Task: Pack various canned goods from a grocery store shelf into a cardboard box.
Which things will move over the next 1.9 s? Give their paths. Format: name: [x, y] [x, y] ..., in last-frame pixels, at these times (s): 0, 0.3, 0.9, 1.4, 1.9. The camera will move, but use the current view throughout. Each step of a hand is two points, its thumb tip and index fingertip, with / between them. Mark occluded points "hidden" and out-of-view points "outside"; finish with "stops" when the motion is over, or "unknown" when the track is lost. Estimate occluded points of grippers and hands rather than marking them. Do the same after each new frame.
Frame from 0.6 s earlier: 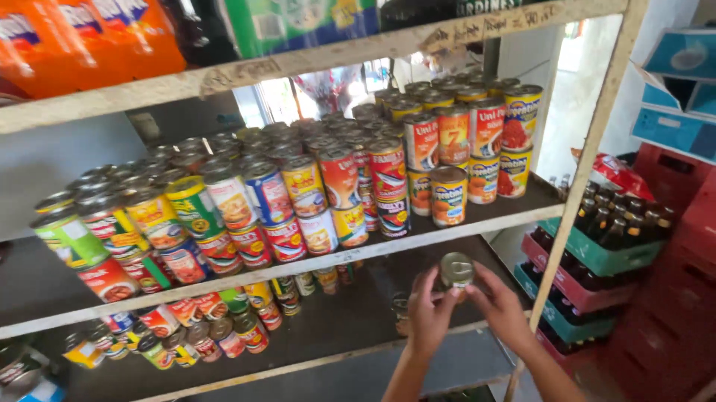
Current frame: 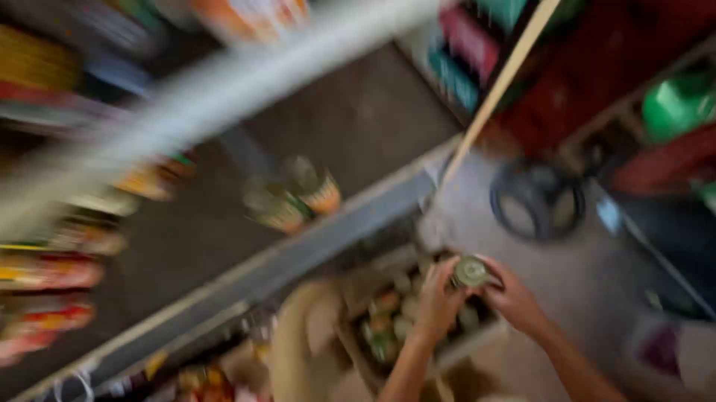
small green can with pull-tab lid: [471, 274] [432, 308] [431, 309] [431, 309] hidden
left hand: [472, 289]/[459, 260] [429, 313]/[418, 287] [404, 300]/[400, 289] [377, 264]/[375, 261] [319, 187]/[282, 162]
right hand: [480, 283]/[475, 258] [439, 313]/[435, 288] [431, 293]/[418, 280] [383, 257]/[385, 255] [328, 199]/[321, 175]

